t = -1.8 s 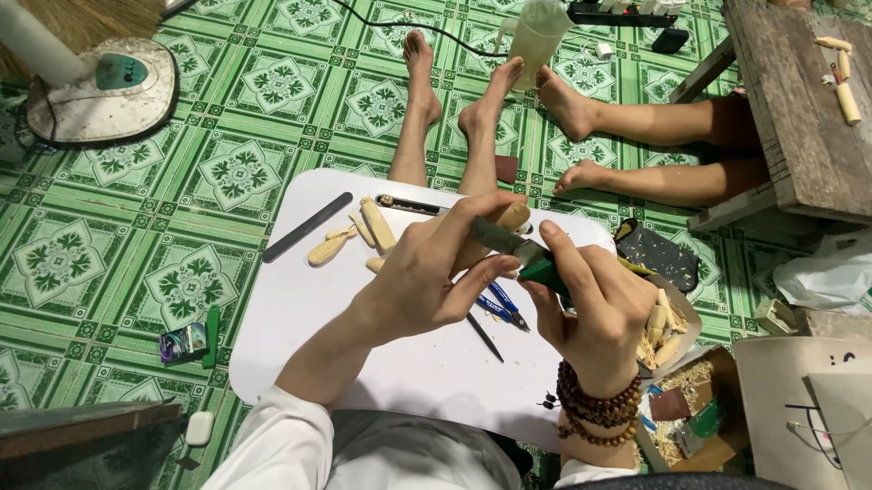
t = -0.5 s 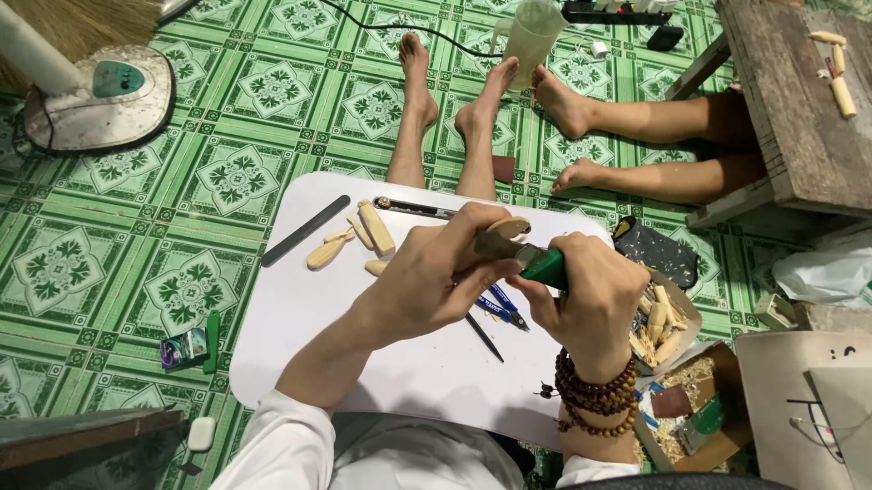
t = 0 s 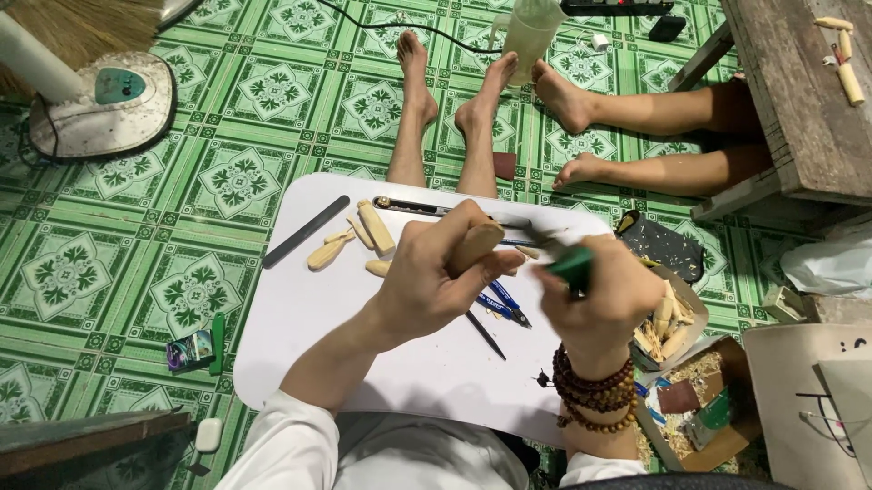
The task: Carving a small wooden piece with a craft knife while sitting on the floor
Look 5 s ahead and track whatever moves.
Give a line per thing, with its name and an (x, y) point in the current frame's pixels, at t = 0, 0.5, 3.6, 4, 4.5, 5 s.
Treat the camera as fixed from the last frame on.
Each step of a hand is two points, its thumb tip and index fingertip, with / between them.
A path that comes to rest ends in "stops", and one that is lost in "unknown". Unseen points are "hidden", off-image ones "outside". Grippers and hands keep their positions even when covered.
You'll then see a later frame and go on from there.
green-handled craft knife: (567, 260) (579, 248) (428, 345) (428, 345) (446, 317) (468, 288)
small wooden carving piece: (474, 245) (473, 240) (476, 208) (471, 205) (435, 199) (477, 222)
left hand: (513, 252)/(490, 258) (470, 252)/(535, 231) (485, 234)/(477, 163) (475, 226)/(474, 154) (436, 226)/(467, 154) (484, 295)/(493, 192)
right hand: (534, 264)/(565, 251) (552, 259)/(590, 229) unknown

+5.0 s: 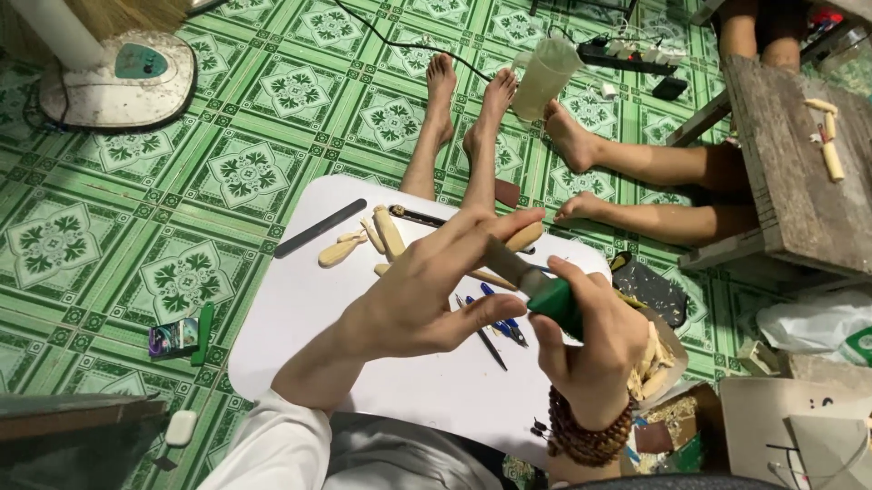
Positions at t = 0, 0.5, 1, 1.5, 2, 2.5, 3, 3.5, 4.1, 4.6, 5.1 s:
green-handled craft knife: (545, 293) (548, 280) (556, 273) (546, 279) (548, 271) (555, 274) (590, 260) (552, 275) (574, 269) (625, 261) (590, 270)
small wooden carving piece: (520, 238) (520, 243) (504, 255) (514, 242) (515, 239) (521, 237) (509, 252) (518, 238) (524, 234) (507, 232) (505, 237)
left hand: (520, 307)/(537, 213) (526, 293)/(540, 232) (534, 288)/(522, 254) (522, 296)/(533, 232) (529, 280)/(523, 244) (525, 291)/(535, 209) (529, 276)/(533, 228) (521, 287)/(540, 226) (528, 277)/(539, 227) (507, 244)/(532, 235) (494, 237)/(543, 221)
right hand: (544, 316)/(559, 261) (534, 309)/(560, 251) (540, 309)/(573, 254) (533, 309)/(557, 255) (537, 303)/(573, 249) (541, 303)/(568, 252) (574, 290)/(611, 242) (537, 305)/(564, 254) (538, 297)/(572, 248) (609, 284)/(617, 252) (569, 295)/(585, 266)

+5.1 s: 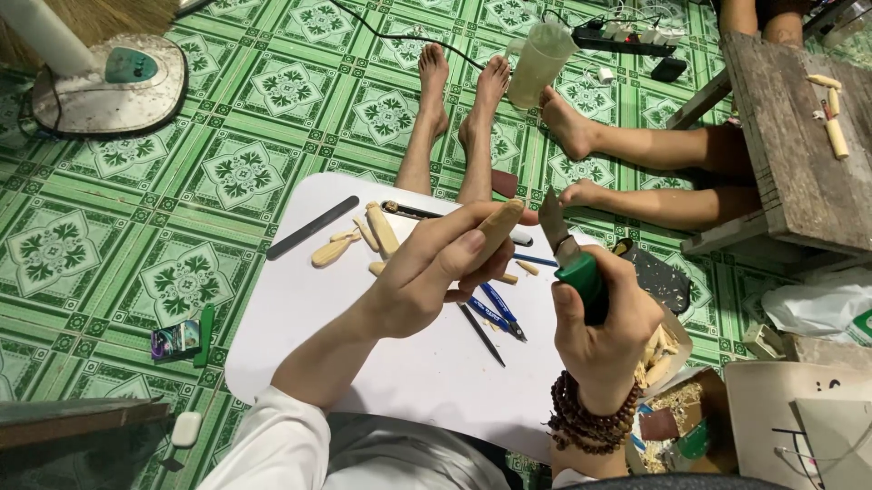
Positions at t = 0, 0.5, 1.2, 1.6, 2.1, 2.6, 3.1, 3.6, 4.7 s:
green-handled craft knife: (575, 264) (538, 285) (575, 278) (542, 284) (549, 276) (541, 281) (544, 279) (551, 271) (542, 285)
small wooden carving piece: (493, 231) (516, 233) (504, 231) (520, 237) (520, 238) (513, 233) (515, 240) (483, 249) (506, 252)
left hand: (481, 233)/(532, 214) (507, 275)/(529, 202) (499, 251)/(530, 205) (517, 286)/(536, 203) (525, 272)/(532, 212) (500, 267)/(522, 214) (519, 278)/(517, 226) (520, 268)/(496, 231) (521, 296)/(520, 256)
right hand: (563, 288)/(580, 258) (525, 301)/(553, 256) (568, 303)/(592, 247) (531, 305)/(556, 248) (551, 301)/(587, 250) (537, 300)/(561, 249) (532, 298)/(565, 245) (540, 293)/(575, 241) (522, 304)/(543, 281)

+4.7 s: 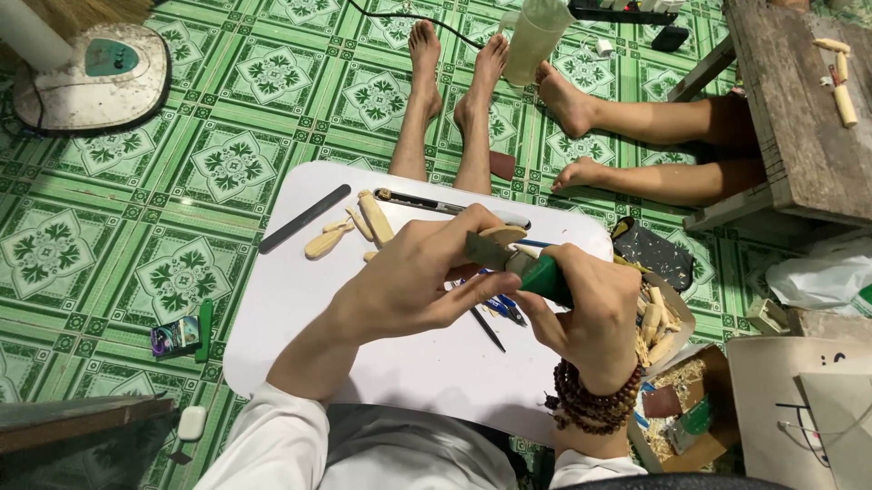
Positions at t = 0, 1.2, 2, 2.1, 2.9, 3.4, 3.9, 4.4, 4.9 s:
green-handled craft knife: (537, 271) (535, 257) (549, 262) (553, 262) (565, 257) (550, 256) (546, 261) (543, 258) (577, 258)
small wooden carving piece: (497, 238) (507, 224) (510, 228) (507, 227) (478, 221) (495, 224) (475, 231) (462, 235) (471, 230)
left hand: (515, 284)/(513, 242) (513, 263)/(532, 213) (520, 257)/(504, 229) (518, 251)/(497, 230) (517, 251)/(503, 219) (513, 248)/(506, 224) (518, 265)/(492, 243) (518, 262)/(470, 245) (491, 242)/(502, 226)
right hand: (516, 292)/(538, 267) (519, 276)/(549, 255) (529, 276)/(565, 253) (529, 275)/(566, 255) (533, 274)/(572, 253) (521, 269)/(567, 249) (522, 277)/(560, 257) (524, 269)/(563, 249) (551, 277)/(580, 252)

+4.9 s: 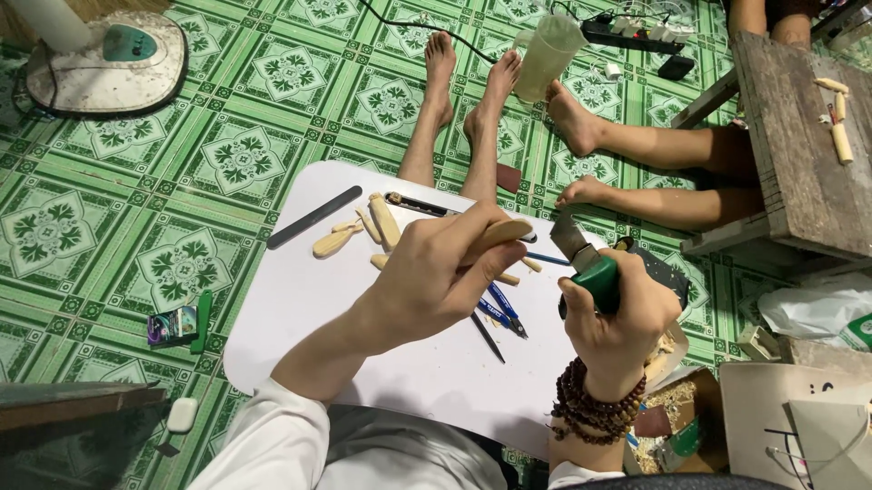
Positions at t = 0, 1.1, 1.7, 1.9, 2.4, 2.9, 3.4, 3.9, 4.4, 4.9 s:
green-handled craft knife: (591, 271) (558, 290) (568, 300) (568, 297) (563, 301) (557, 304) (573, 294) (553, 295) stops
small wooden carving piece: (496, 237) (515, 253) (523, 260) (524, 261) (525, 268) (517, 277) (515, 265) (524, 256) stops
left hand: (516, 249)/(526, 234) (526, 290)/(517, 260) (539, 313)/(526, 260) (539, 309)/(525, 258) (541, 316)/(525, 267) (534, 318)/(500, 280) (539, 308)/(559, 254) (541, 301)/(539, 250) (545, 309)/(538, 262) (543, 300)/(536, 255)
right hand: (566, 288)/(593, 266) (539, 307)/(572, 275) (556, 323)/(577, 296) (556, 319)/(577, 292) (552, 322)/(576, 293) (545, 324)/(578, 287) (547, 314)/(576, 284) (524, 319)/(559, 289) (533, 320)/(558, 294) (524, 313)/(558, 287)

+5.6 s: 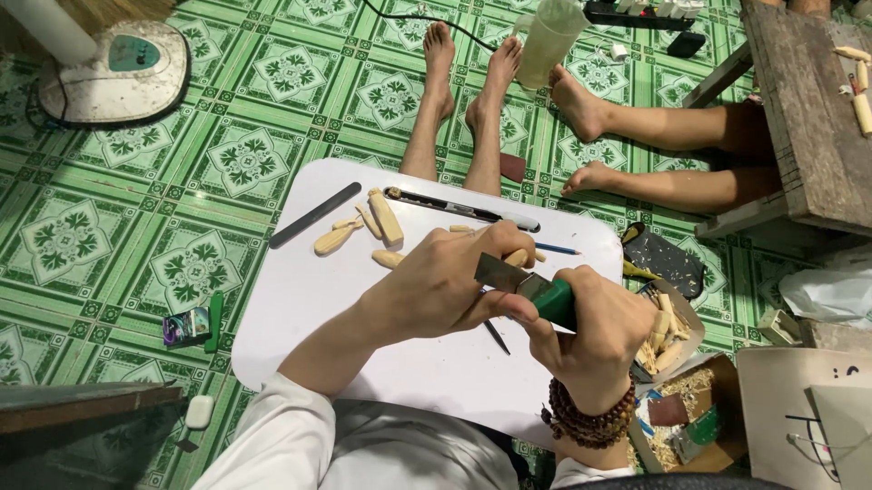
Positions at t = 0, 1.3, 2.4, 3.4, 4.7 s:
green-handled craft knife: (548, 295) (628, 267) (548, 278) (551, 282) (543, 290)
small wooden carving piece: (515, 259) (498, 237) (521, 234) (519, 240) (511, 250)
left hand: (536, 313)/(525, 261) (493, 235)/(538, 246) (523, 273)/(538, 209) (511, 281)/(540, 206) (507, 298)/(539, 234)
right hand: (523, 315)/(552, 288) (603, 279)/(614, 256) (530, 293)/(563, 251) (536, 302)/(558, 258) (531, 314)/(546, 263)

